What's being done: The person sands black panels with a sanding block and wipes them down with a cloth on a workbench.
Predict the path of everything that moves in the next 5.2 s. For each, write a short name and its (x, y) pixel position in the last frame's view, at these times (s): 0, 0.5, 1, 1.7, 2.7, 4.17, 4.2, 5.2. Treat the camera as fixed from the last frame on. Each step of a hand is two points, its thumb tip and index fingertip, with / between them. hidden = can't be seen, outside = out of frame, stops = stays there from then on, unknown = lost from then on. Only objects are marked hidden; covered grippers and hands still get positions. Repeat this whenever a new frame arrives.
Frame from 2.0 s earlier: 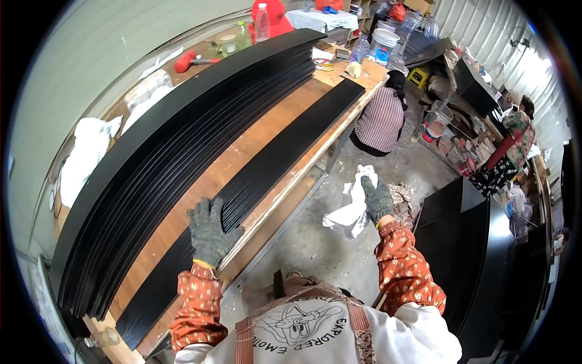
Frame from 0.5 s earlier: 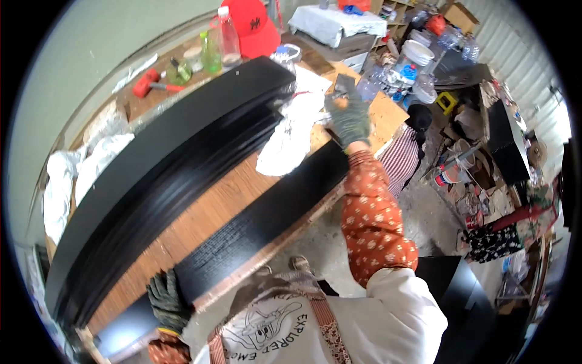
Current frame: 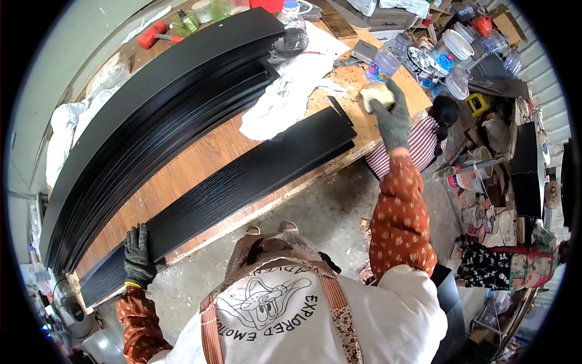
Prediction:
yellowish sanding block: (376, 96) (237, 185) (287, 161) (232, 203) (119, 250) (114, 247) (112, 250) (97, 249)
long black wood-grain panel: (218, 193) (209, 191) (207, 193) (188, 208) (155, 194) stops
left hand: (158, 260)/(142, 225) (143, 264)/(142, 222) (140, 260)/(142, 222) (161, 255)/(147, 230) (224, 309)/(209, 305) (159, 313)/(151, 308) (155, 311)/(147, 305) (113, 291)/(108, 279)
right hand: (372, 100)/(388, 81) (257, 200)/(243, 175) (293, 173)/(283, 150) (233, 217)/(216, 222) (120, 252)/(110, 256) (106, 258)/(96, 265) (104, 261)/(95, 267) (88, 260)/(79, 251)

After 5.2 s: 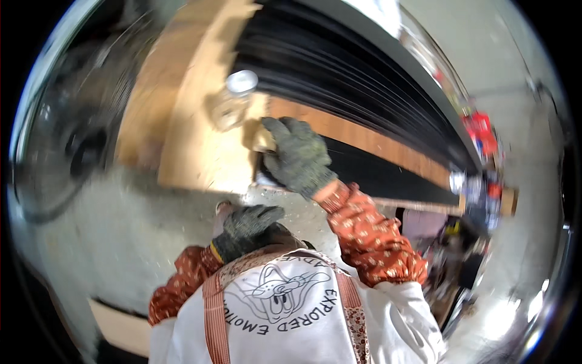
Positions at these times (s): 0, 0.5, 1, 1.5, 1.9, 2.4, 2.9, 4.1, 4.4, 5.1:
yellowish sanding block: (264, 138) (353, 147) (402, 233) (408, 225) (427, 210) (443, 192) (453, 192) (434, 195) (434, 192) (441, 197)
long black wood-grain panel: (377, 175) (377, 175) (385, 166) (397, 169) (390, 169) (396, 169) (385, 162) (413, 173) (416, 170) (402, 171)
left hand: (272, 231)/(279, 211) (284, 197)/(297, 188) (348, 171)/(368, 141) (348, 171)/(364, 133) (341, 174)/(362, 139) (345, 174)/(359, 143) (315, 132)/(329, 121) (356, 169)/(375, 134) (337, 136)/(382, 138) (358, 144)/(358, 125)
right hand: (273, 155)/(271, 121) (346, 156)/(364, 137) (397, 235)/(410, 231) (406, 229)/(413, 226) (427, 217)/(431, 208) (440, 195)/(448, 189) (452, 196)/(458, 192) (438, 202)/(435, 188) (436, 198)/(436, 187) (443, 205)/(444, 193)

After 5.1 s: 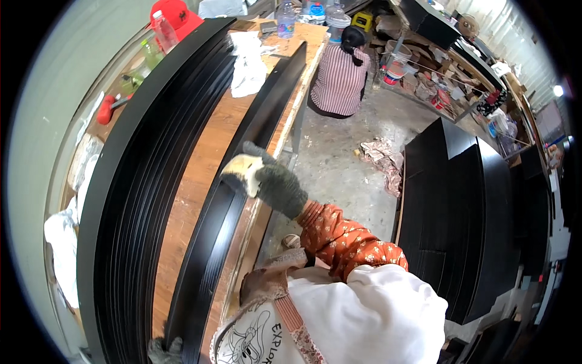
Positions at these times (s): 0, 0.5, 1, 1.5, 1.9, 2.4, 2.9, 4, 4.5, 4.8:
yellowish sanding block: (242, 173) (196, 235) (227, 167) (315, 39) (322, 45) (251, 109) (207, 193) (225, 186) (175, 303) (187, 275)
long black wood-grain panel: (221, 209) (207, 251) (219, 205) (234, 185) (234, 165) (227, 179) (230, 165) (196, 265) (187, 307) (181, 320)
left hand: (176, 341)/(160, 339) (179, 322)/(166, 322) (193, 276)/(173, 281) (195, 293)/(178, 302) (189, 283)/(170, 291) (196, 286)/(160, 283) (189, 287)/(171, 289) (178, 330)/(165, 334) (178, 344)/(166, 347) (177, 341)/(168, 345)
right hand: (258, 170)/(243, 148) (206, 242)/(184, 229) (230, 176)/(214, 170) (310, 43)/(312, 29) (311, 49)/(319, 36) (249, 132)/(241, 106) (213, 211)/(194, 201) (231, 202)/(222, 176) (183, 308)/(166, 299) (198, 279)/(175, 270)

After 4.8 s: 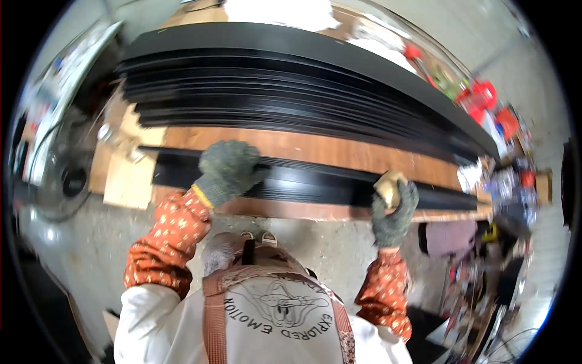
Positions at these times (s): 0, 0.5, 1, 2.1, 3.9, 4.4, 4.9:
yellowish sanding block: (389, 189) (337, 181) (154, 152) (214, 116) (300, 168) (387, 234) (398, 265)
long black wood-grain panel: (314, 179) (277, 176) (287, 176) (230, 172) (344, 181) (352, 178) (384, 177)
left hand: (266, 172)/(253, 159) (177, 160)/(170, 144) (191, 166)/(189, 147) (170, 164)/(173, 146) (247, 201)/(258, 165) (247, 201)/(275, 165) (296, 190)/(320, 163)
right hand: (380, 197)/(401, 182) (324, 193)/(339, 170) (161, 171)/(144, 140) (205, 123)/(221, 90) (284, 176)/(318, 157) (376, 234)/(401, 233) (393, 263)/(408, 267)

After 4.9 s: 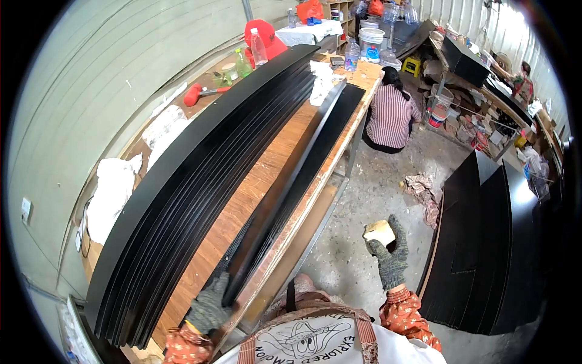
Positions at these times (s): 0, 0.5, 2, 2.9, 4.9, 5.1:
yellowish sanding block: (378, 234) (313, 187) (318, 75) (363, 79) (366, 96) (365, 92)
long black wood-grain panel: (271, 209) (270, 195) (270, 177) (297, 168) (311, 167) (311, 167)
left hand: (235, 309)/(223, 273) (234, 258)/(219, 255) (236, 244)/(219, 247) (256, 214)/(237, 218) (309, 204)/(280, 178) (307, 203)/(283, 174)
right hand: (370, 243)/(390, 218) (311, 194)/(316, 168) (317, 78)/(314, 69) (358, 81)/(366, 71) (364, 101)/(365, 89) (364, 97)/(365, 85)

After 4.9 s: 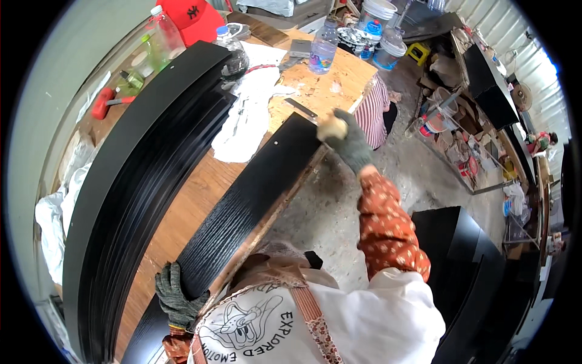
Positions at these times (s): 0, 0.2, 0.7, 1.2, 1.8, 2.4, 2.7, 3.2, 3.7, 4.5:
yellowish sanding block: (331, 128) (332, 121) (300, 116) (204, 204) (117, 314) (111, 331) (129, 357) (134, 338) (132, 333) (114, 328)
long black wood-grain panel: (218, 235) (218, 237) (210, 254) (168, 286) (149, 308) (145, 318) (146, 316) (134, 328) stops
left hand: (208, 294)/(173, 266) (205, 293)/(175, 264) (210, 293)/(177, 264) (196, 295)/(163, 284) (174, 303)/(157, 299) (149, 289)/(130, 278) (150, 279)/(132, 269) (150, 284)/(139, 275) (158, 277)/(145, 270) (162, 279)/(150, 271)
right hand: (323, 138)/(333, 112) (325, 130)/(337, 106) (299, 127)/(302, 98) (211, 211)/(189, 192) (122, 317)/(103, 306) (117, 334)/(101, 327) (132, 355)/(120, 358) (136, 330)/(132, 344) (136, 329)/(125, 338) (121, 323)/(112, 335)

